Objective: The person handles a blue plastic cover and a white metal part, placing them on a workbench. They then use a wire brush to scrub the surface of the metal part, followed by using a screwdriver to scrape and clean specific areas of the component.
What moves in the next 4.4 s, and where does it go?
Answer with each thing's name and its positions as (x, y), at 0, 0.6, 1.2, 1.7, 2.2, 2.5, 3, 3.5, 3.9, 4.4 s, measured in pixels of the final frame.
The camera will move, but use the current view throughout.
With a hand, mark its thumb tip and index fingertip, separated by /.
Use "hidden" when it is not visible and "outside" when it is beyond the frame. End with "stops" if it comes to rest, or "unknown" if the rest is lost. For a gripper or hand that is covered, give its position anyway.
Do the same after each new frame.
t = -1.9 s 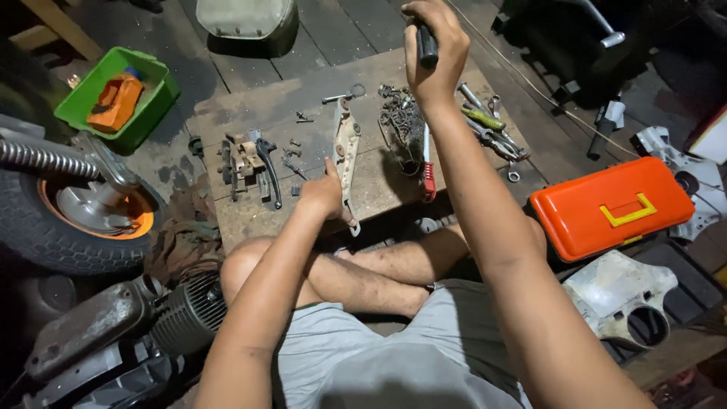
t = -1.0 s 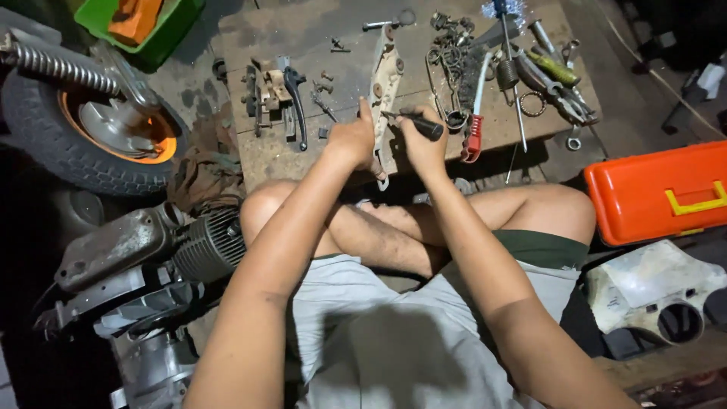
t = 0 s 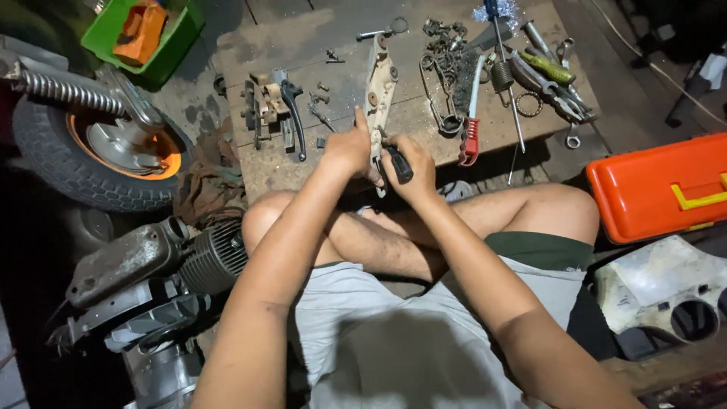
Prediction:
black-handled screwdriver: (393, 152) (391, 154) (393, 157) (392, 162) (389, 157) (389, 155) (388, 154) (391, 152) (389, 151) (463, 121)
right hand: (384, 152)/(386, 145) (386, 155)/(385, 149) (386, 157)/(389, 151) (383, 161)/(385, 154) (383, 158)/(384, 150) (381, 156)/(383, 149) (383, 153)/(384, 145) (383, 155)/(385, 147) (382, 155)/(385, 145) (448, 116)/(453, 102)

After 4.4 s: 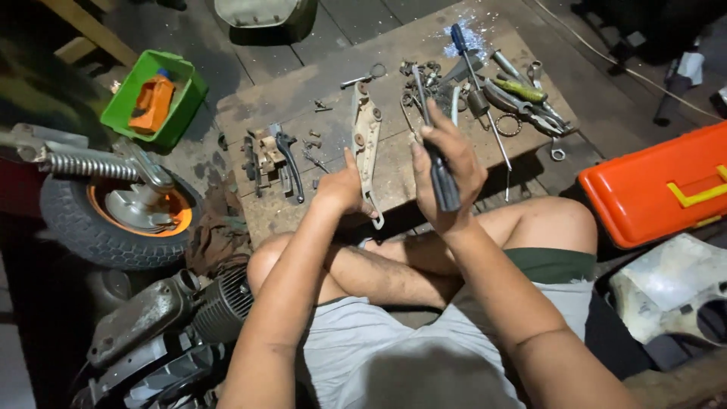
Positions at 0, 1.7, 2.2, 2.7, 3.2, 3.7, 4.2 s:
black-handled screwdriver: (432, 148) hidden hidden hidden hidden (700, 354) (411, 183)

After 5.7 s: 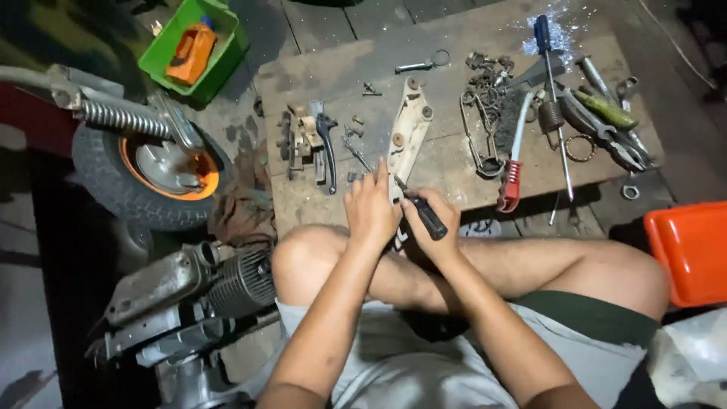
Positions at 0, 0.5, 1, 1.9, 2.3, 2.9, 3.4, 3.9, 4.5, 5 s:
black-handled screwdriver: (416, 201) (424, 192) (424, 181) (425, 174) (431, 179) (437, 177) (429, 184) (430, 192) (420, 205) (414, 207)
left hand: (401, 203)/(381, 159) (402, 210)/(385, 161) (403, 211)/(384, 160) (407, 214)/(386, 164) (408, 214)/(387, 163) (405, 214)/(386, 163) (402, 213)/(384, 161) (400, 215)/(382, 164) stops
right hand: (404, 201)/(412, 196) (410, 192)/(412, 191) (413, 184)/(414, 178) (417, 177)/(417, 171) (418, 183)/(421, 181) (425, 185)/(426, 182) (423, 191)/(423, 188) (420, 198)/(418, 196) (412, 210)/(412, 207) (411, 214)/(409, 205)

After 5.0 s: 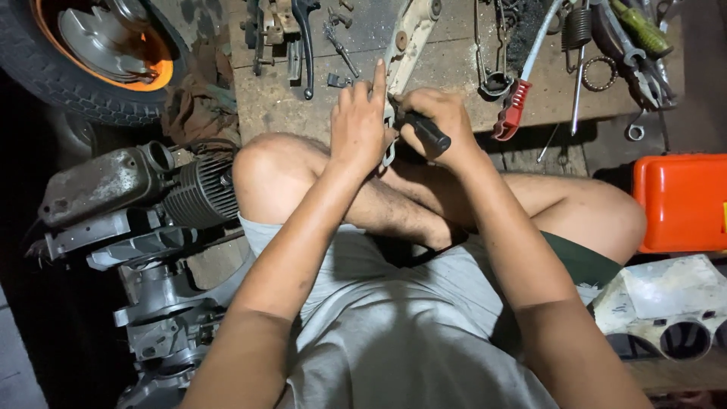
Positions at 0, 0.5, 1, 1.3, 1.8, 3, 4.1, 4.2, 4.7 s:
white metal bracket: (403, 58) (403, 57) (403, 60) (403, 56) (404, 58) (407, 57) (392, 31) stops
black-handled screwdriver: (411, 118) (414, 113) (419, 111) (422, 113) (433, 97) outside (407, 73) (411, 71) (407, 99)
left hand: (388, 130)/(377, 60) (389, 130)/(377, 60) (389, 131)/(377, 62) (388, 130)/(376, 60) (392, 131)/(377, 60) (390, 127)/(374, 59) (385, 101)/(362, 36) (384, 101)/(358, 38) (388, 106)/(364, 45)
right hand: (407, 126)/(406, 114) (411, 124)/(408, 115) (412, 122)/(411, 115) (414, 125)/(413, 117) (425, 107)/(421, 100) outside (396, 79)/(394, 69) (397, 75)/(400, 65) (393, 104)/(394, 98)

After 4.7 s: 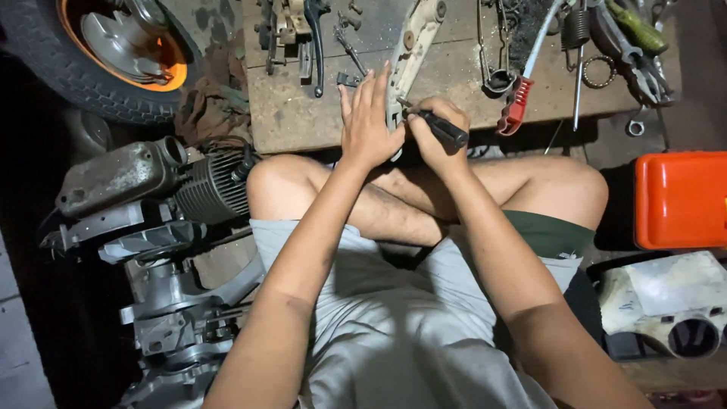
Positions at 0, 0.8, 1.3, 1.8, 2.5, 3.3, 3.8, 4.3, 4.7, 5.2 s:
black-handled screwdriver: (427, 116) (437, 94) (441, 102) (437, 107) (442, 75) (470, 49) (474, 15) (455, 10) (444, 26) hidden
right hand: (414, 121)/(415, 115) (428, 103)/(419, 95) (428, 107)/(419, 103) (421, 109)/(415, 102) (442, 96)/(447, 57) (470, 55)/(476, 30) (484, 27)/(478, 7) (472, 42)/(461, 14) (460, 44)/(457, 29) (465, 35)/(463, 21)

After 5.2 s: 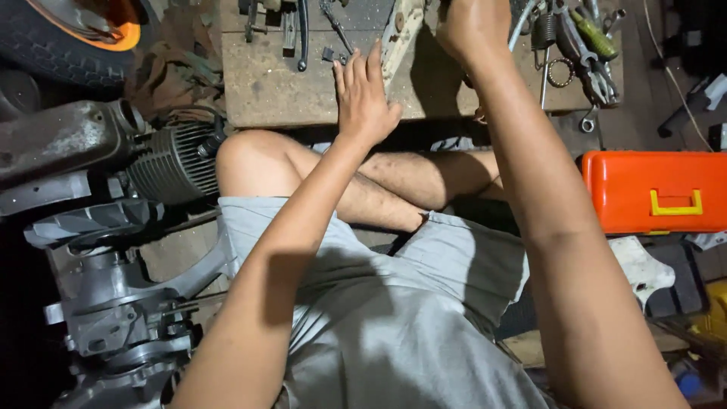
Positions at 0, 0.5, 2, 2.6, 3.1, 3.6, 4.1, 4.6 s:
white metal bracket: (400, 38) (398, 37) (399, 46) (399, 51) stops
right hand: (449, 29)/(449, 15) (448, 34)/(445, 22) (409, 99)/(415, 85) (417, 97)/(424, 88) (420, 105)/(425, 98) (425, 107)/(427, 92) (414, 108)/(423, 94) (411, 89)/(417, 82)

